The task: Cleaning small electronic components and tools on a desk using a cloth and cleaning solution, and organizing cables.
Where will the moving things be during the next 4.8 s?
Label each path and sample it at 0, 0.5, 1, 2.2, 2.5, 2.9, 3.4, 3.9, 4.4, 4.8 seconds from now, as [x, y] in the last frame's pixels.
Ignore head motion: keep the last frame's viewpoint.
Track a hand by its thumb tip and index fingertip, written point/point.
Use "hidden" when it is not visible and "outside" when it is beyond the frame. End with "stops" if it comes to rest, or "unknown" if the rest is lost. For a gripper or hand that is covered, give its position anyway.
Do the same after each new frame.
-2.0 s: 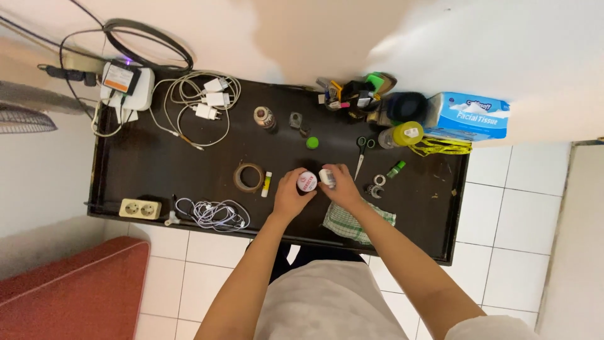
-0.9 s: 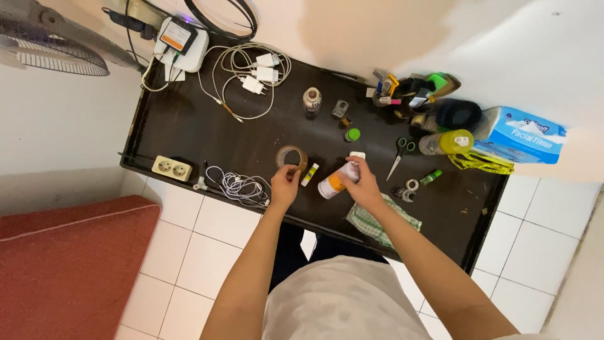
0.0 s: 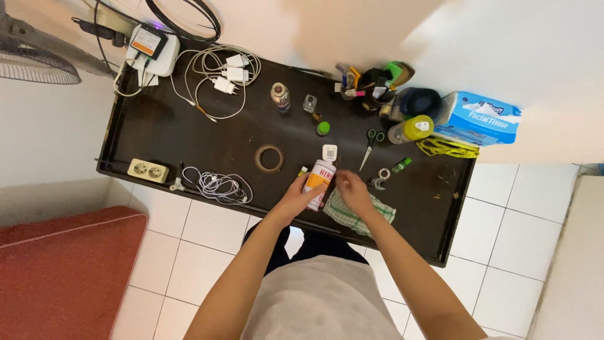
white and orange Herocyn powder bottle: [318, 183] [319, 193] [309, 218] [305, 199] [360, 216] [398, 212] [363, 196] [362, 211] [310, 195] [322, 213]
green and white checked cloth: [357, 212] [347, 201] [326, 180] [311, 228] [384, 217] [431, 219] [394, 207] [380, 204] [347, 224] [353, 219]
left hand: [326, 184]/[315, 177] [335, 189]/[327, 185] [305, 200]/[302, 186] [297, 195]/[300, 177] [374, 201]/[370, 180] [408, 186]/[399, 160] [367, 172]/[358, 155] [355, 177]/[357, 158] [279, 173]/[288, 165] [337, 221]/[315, 183]
right hand: [339, 178]/[337, 172] [362, 192]/[365, 181] [326, 194]/[334, 165] [303, 247]/[320, 213] [373, 218]/[396, 188] [427, 222]/[429, 175] [384, 224]/[383, 186] [389, 209]/[374, 156] [351, 208]/[349, 186] [365, 183]/[342, 165]

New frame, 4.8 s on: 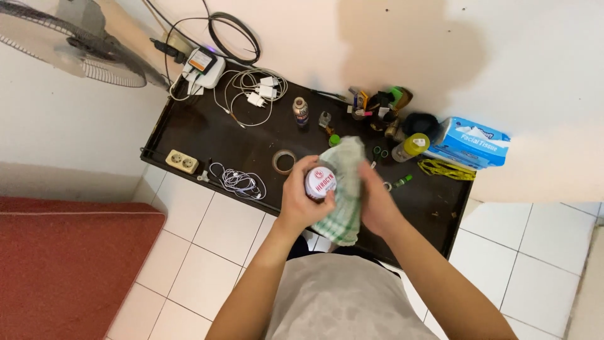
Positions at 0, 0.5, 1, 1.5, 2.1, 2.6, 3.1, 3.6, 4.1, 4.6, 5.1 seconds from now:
white and orange Herocyn powder bottle: [320, 183] [335, 191] [338, 186] [328, 185] [326, 183] [345, 184] [341, 195] [326, 187] [326, 173] [356, 198] [363, 201]
green and white checked cloth: [344, 192] [333, 215] [339, 213] [342, 182] [340, 179] [365, 173] [351, 164] [352, 194] [350, 189] [376, 187] [370, 184]
left hand: [331, 193]/[316, 157] [350, 206]/[342, 170] [353, 200]/[340, 171] [344, 201]/[327, 169] [339, 194]/[326, 160] [357, 186]/[349, 178] [341, 162]/[350, 165] [312, 161]/[316, 162] [306, 147]/[317, 148] [342, 161]/[351, 160] [362, 162]/[373, 163]
right hand: [355, 159]/[341, 153] [333, 185]/[322, 177] [348, 170]/[328, 176] [354, 188]/[335, 167] [333, 187]/[327, 174] [373, 167]/[389, 147] [361, 173]/[367, 146] [350, 166]/[349, 148] [352, 199]/[351, 173] [406, 174]/[406, 135] [377, 188]/[380, 157]

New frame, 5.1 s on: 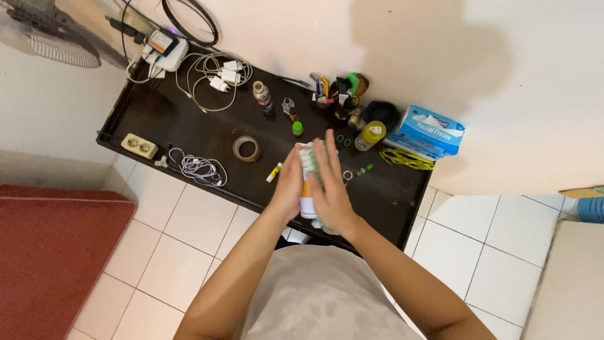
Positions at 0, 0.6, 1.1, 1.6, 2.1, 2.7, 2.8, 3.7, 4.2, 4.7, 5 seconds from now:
white and orange Herocyn powder bottle: [308, 187] [252, 171] [258, 168] [269, 128] [264, 73] [254, 71] stops
green and white checked cloth: [313, 170] [314, 189] [295, 179] [295, 179] [295, 179] [295, 179] [295, 179] [306, 173] [302, 118] [327, 123] [315, 142]
silver can with blue and red label: [263, 97] [263, 97] [263, 97] [263, 97] [228, 106] [228, 130] [233, 131] [280, 167] [295, 168] [319, 171] [296, 135]
left hand: [303, 146]/[316, 149] [226, 149]/[234, 145] [242, 138]/[259, 135] [270, 107]/[253, 83] [222, 92]/[224, 104] [229, 121]/[227, 127] [235, 122]/[231, 126] [280, 160]/[278, 160] [297, 149]/[297, 138] [326, 155]/[329, 136] [311, 134]/[285, 102]
right hand: [314, 172]/[315, 140] [276, 195]/[271, 172] [240, 164]/[262, 134] [260, 116]/[282, 108] [254, 74]/[266, 55] [260, 84]/[249, 53] [259, 83]/[252, 54] [317, 174]/[324, 161] [307, 131]/[313, 107] [335, 131]/[342, 103] [312, 154]/[321, 137]

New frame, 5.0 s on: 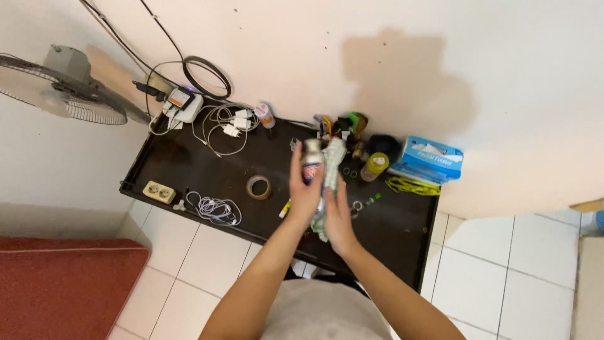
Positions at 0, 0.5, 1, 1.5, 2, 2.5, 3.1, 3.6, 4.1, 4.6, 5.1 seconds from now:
green and white checked cloth: [330, 175] [350, 146] [354, 148] [293, 173] [264, 150] [262, 165] [304, 200] [324, 220] stops
silver can with blue and red label: [312, 170] [342, 185] [348, 196] [282, 152] [245, 158] [238, 170] [243, 162] [248, 164] [261, 120] stops
left hand: [326, 168]/[300, 141] [363, 178]/[345, 162] [357, 177]/[353, 161] [271, 145]/[296, 142] [234, 135]/[251, 130] [217, 133]/[240, 136] [249, 151]/[238, 143] [262, 167]/[241, 159] [226, 167]/[225, 164] [219, 146]/[219, 141] [205, 147]/[207, 143]
right hand: [328, 186]/[334, 169] [359, 172]/[370, 150] [361, 171]/[366, 147] [302, 200]/[294, 179] [241, 175]/[229, 156] [238, 152]/[235, 125] [291, 206]/[282, 197] [249, 174]/[248, 152] [252, 124]/[265, 112] [258, 152]/[262, 150] [236, 129]/[233, 112]

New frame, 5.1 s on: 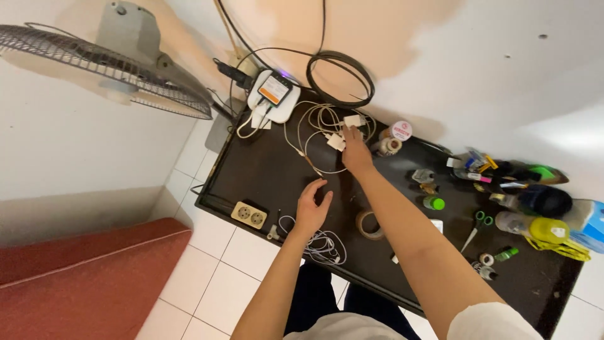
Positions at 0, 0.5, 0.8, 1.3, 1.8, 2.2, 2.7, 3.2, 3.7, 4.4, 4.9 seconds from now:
white charger with cable: [347, 134] [336, 162] [385, 196] outside outside outside outside outside outside [450, 325] [430, 320]
white charger with cable: [336, 142] [329, 147] [335, 152] stops
left hand: [331, 191]/[327, 181] [319, 186]/[298, 164] [366, 178]/[360, 179] [360, 197]/[357, 202] [464, 257]/[452, 241] outside outside outside outside [493, 319]/outside [432, 277]/[445, 301]
right hand: [347, 150]/[345, 127] [331, 169]/[337, 153] [372, 202]/[372, 194] outside outside outside [579, 331]/[571, 332] outside outside [493, 333]/[470, 331] outside

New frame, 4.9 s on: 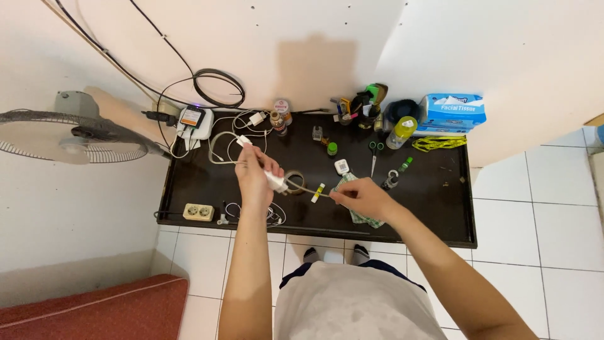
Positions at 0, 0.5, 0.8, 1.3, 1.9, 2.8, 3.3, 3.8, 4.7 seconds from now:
white charger with cable: [275, 181] [308, 227] [305, 215] [329, 221] [310, 228] [337, 180] [323, 193] [353, 211] [457, 197]
left hand: [245, 144]/[261, 156] [354, 216]/[346, 220] [342, 193]/[331, 208] [362, 204]/[349, 212] [342, 181]/[334, 204] [353, 180]/[351, 183] [296, 143]/[300, 165] [350, 149]/[340, 165] [453, 186]/[438, 183]
right hand: [331, 191]/[337, 204] [339, 170]/[331, 168] [338, 210]/[337, 178] [344, 198]/[340, 194] [360, 155]/[352, 157] [344, 141]/[341, 147] [321, 187]/[315, 179] [364, 195]/[343, 203] [459, 194]/[461, 191]

